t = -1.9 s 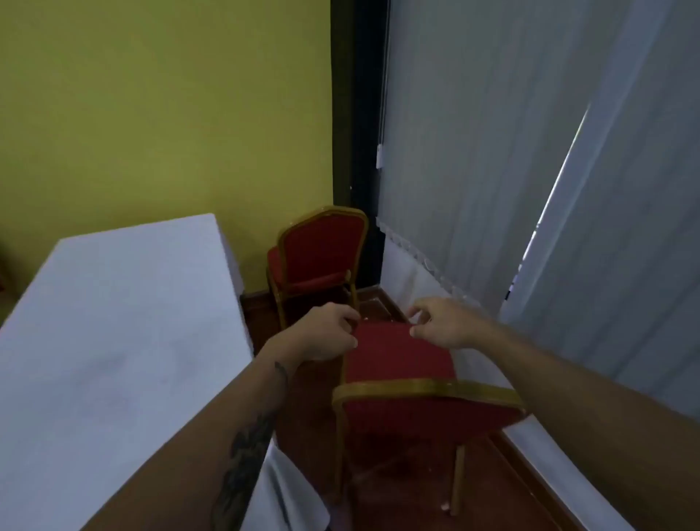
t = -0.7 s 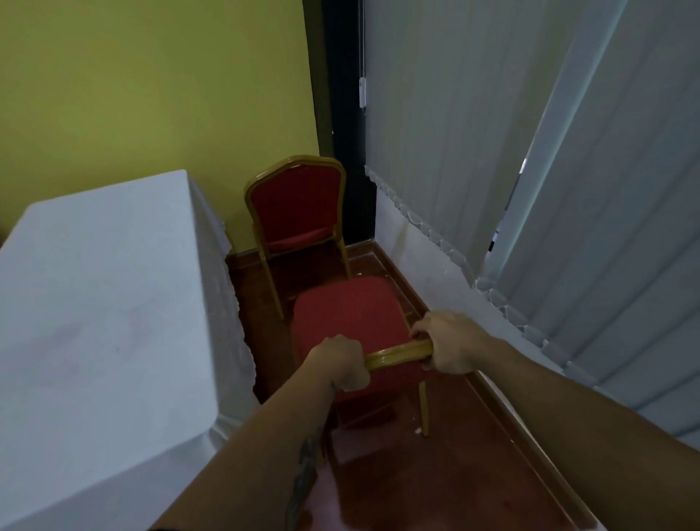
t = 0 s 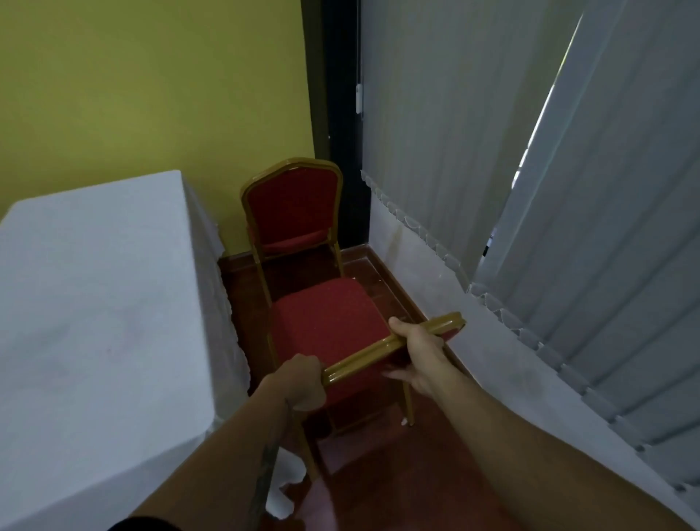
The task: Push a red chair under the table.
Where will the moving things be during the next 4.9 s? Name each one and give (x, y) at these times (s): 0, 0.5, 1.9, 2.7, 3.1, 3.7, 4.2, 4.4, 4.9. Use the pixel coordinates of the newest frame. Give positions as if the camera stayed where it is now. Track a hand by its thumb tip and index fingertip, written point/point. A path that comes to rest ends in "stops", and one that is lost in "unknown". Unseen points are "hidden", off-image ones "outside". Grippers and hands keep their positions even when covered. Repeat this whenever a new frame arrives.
red chair with gold frame: (350, 345) (390, 321) (378, 286) (359, 254) (338, 241) (314, 243) (294, 243) (288, 235) (304, 133)
left hand: (314, 394)/(321, 388) (366, 376)/(362, 372) (391, 321)/(377, 323) (372, 284)/(359, 287) (349, 281)/(337, 284) (332, 281)/(320, 288) (314, 283)/(301, 291) (317, 278)/(296, 291) (294, 174)/(290, 177)
right hand: (384, 324)/(405, 333) (407, 296)/(414, 301) (377, 252)/(373, 255) (345, 229)/(340, 232) (323, 227)/(314, 231) (307, 230)/(299, 233) (287, 231)/(285, 232) (278, 227)/(283, 234) (312, 167)/(301, 159)

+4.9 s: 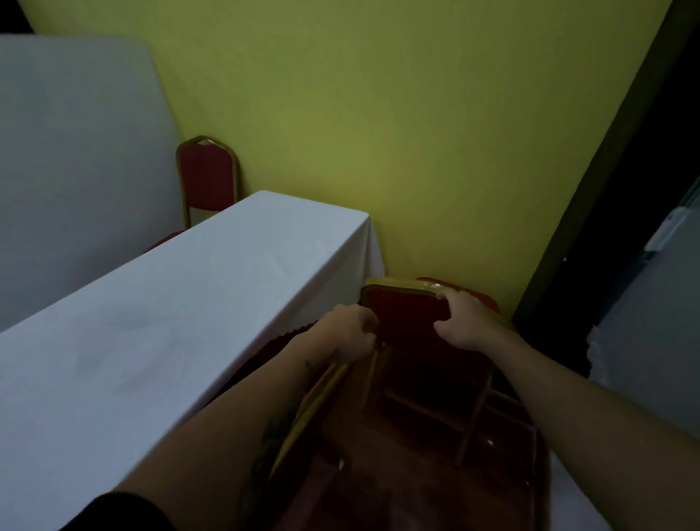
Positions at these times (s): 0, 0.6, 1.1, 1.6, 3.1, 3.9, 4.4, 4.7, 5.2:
red chair with gold frame: (421, 334) (446, 315) (446, 320) (430, 335) (393, 335) (370, 331) (381, 341) (369, 339) (346, 334)
left hand: (370, 336)/(379, 327) (441, 303)/(439, 293) (438, 299)/(433, 300) (441, 332)/(441, 329) (434, 343)/(424, 338) (433, 326)/(424, 322) (468, 334)/(454, 331) (455, 332)/(439, 328) (405, 318)/(396, 307)
right hand: (436, 326)/(438, 298) (470, 317)/(459, 306) (486, 328)/(459, 310) (515, 339)/(512, 315) (474, 283)/(473, 285) (451, 269)/(455, 271) (473, 273)/(476, 272) (459, 270)/(462, 269) (418, 260)/(422, 260)

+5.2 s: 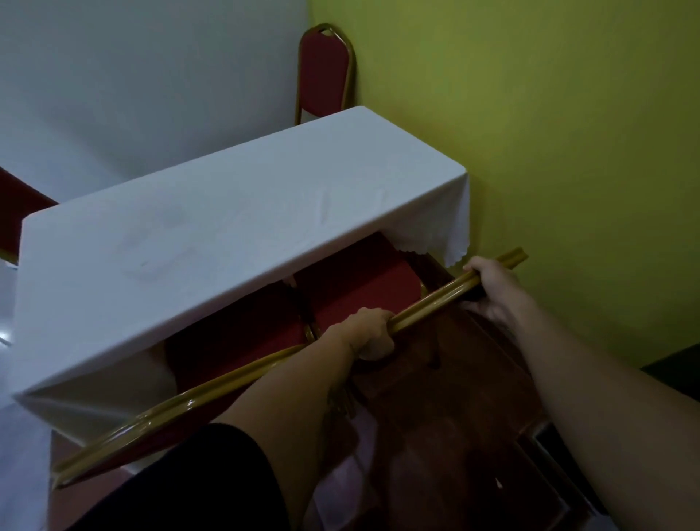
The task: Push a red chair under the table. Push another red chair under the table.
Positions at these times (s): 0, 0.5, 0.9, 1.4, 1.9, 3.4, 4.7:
red chair with gold frame: (383, 301) (381, 281) (376, 279) (269, 200) stops
red chair with gold frame: (16, 208) (16, 208) (16, 208) (16, 208) (16, 208) (16, 208) outside
left hand: (390, 343)/(397, 320) (382, 315)/(390, 300) (380, 313)/(385, 298) (266, 319)/(285, 303) outside outside outside
right hand: (462, 270)/(467, 272) (453, 250)/(451, 250) (447, 242)/(446, 248) (398, 264)/(422, 252) (57, 282)/(57, 273) outside outside

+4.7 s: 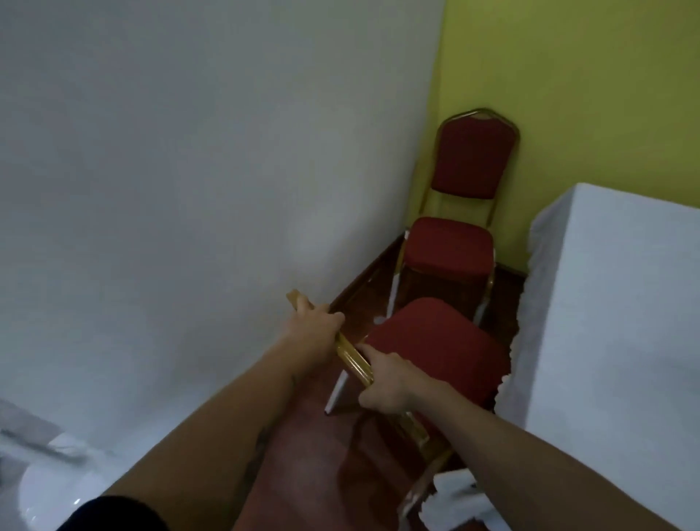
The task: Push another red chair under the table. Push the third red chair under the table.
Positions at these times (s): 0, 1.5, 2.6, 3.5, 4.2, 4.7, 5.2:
red chair with gold frame: (410, 361) (416, 351) (428, 345) (435, 325) (479, 348) (482, 349) (501, 321)
left hand: (333, 338)/(336, 325) (351, 295)/(326, 260) (373, 241)/(373, 212) (410, 214)/(406, 217) (459, 223)/(452, 210) (428, 188)/(430, 193) (415, 144)/(420, 146)
right hand: (357, 405)/(353, 346) (357, 356)/(361, 354) (341, 289)/(360, 295) (368, 260)/(407, 255) (417, 266)/(454, 268) (433, 212)/(449, 212) (445, 163)/(464, 159)

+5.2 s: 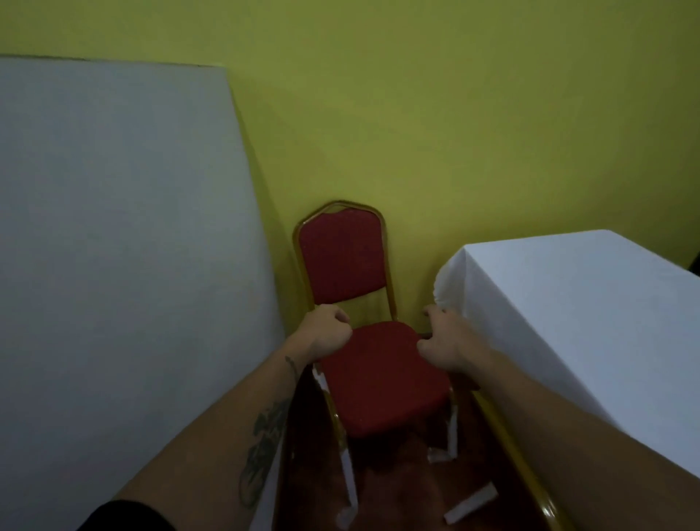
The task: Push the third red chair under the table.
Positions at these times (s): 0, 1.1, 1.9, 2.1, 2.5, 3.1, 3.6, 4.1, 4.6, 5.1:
red chair with gold frame: (363, 328) (345, 285) (342, 297) (341, 295) (330, 298) (373, 293) (372, 297) (383, 318) (397, 316) (424, 305)
left hand: (345, 329)/(351, 324) (288, 226)/(285, 218) (301, 236)/(298, 235) (299, 238)/(295, 237) (283, 249)/(278, 248) (284, 257)/(290, 254) (326, 242)/(324, 237) (328, 266)/(331, 260) (354, 264)/(353, 260) (389, 267)/(388, 265)
right hand: (416, 344)/(423, 314) (318, 220)/(331, 218) (310, 217)/(341, 221) (307, 218)/(339, 221) (286, 227)/(321, 226) (306, 248)/(336, 239) (301, 268)/(339, 262) (304, 302)/(342, 288) (332, 301)/(365, 288) (374, 302)/(401, 289)

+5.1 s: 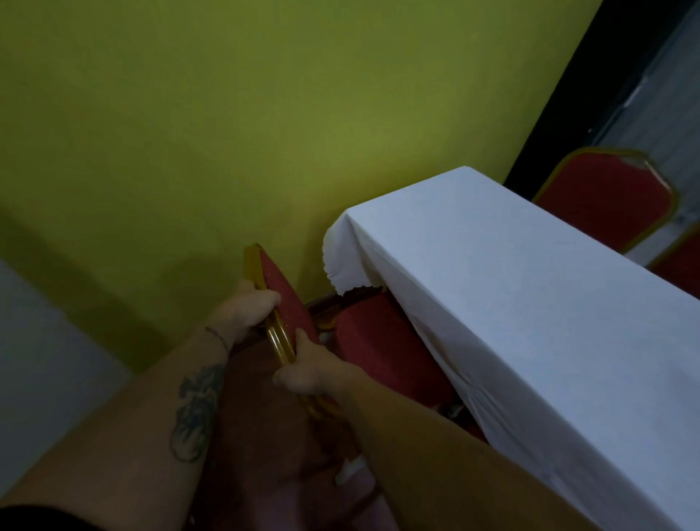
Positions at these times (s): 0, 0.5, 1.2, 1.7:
red chair with gold frame: (470, 427) (470, 427) (476, 478) (469, 486)
red chair with gold frame: (339, 334) (369, 333) (424, 410) (424, 410)
left hand: (279, 304)/(278, 302) (329, 301)/(321, 300) (411, 464)/(411, 469) (500, 505)/(509, 520)
right hand: (273, 378)/(303, 325) (339, 376)/(348, 334) outside/(465, 492) outside

